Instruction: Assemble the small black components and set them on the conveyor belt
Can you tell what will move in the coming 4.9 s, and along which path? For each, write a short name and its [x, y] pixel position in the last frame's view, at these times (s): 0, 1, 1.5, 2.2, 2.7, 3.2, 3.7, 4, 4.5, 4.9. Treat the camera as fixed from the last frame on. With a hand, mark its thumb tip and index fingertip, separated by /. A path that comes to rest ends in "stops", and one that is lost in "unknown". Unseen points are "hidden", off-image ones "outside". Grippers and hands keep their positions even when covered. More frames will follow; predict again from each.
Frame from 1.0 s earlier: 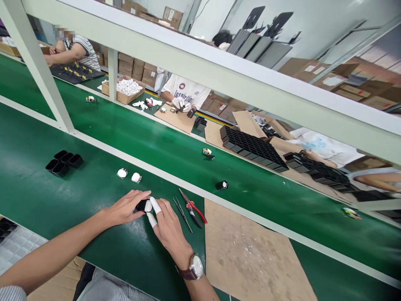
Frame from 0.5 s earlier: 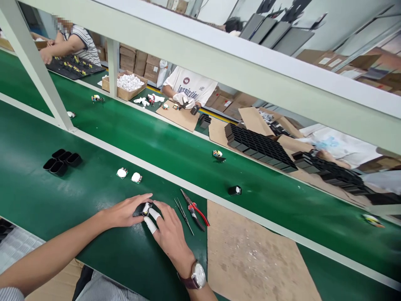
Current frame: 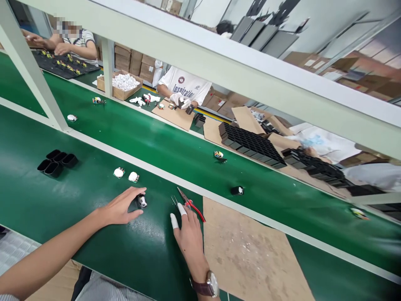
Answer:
black casing with white insert: [142, 201] [143, 211] [146, 210] [143, 211] [143, 211] [145, 212] [151, 213] [156, 212] [163, 203] [155, 154]
metal tweezers: [177, 206] [155, 214] [157, 212] [155, 212] [153, 212] [170, 212] [194, 225] [204, 232] [186, 215] [195, 212]
left hand: [140, 211]/[146, 190] [143, 220]/[150, 198] [148, 223]/[153, 197] [143, 216]/[154, 197] [143, 218]/[152, 199] [143, 217]/[148, 208] [143, 215]/[146, 217] [144, 208]/[144, 206] [142, 191]/[137, 194] [139, 153]/[134, 152]
right hand: [173, 215]/[176, 204] [167, 223]/[160, 225] [169, 223]/[163, 225] [170, 221]/[162, 221] [168, 222]/[161, 224] [178, 216]/[172, 209] [151, 218]/[147, 208] [164, 210]/[163, 198] [177, 215]/[168, 203] [179, 210]/[173, 201]

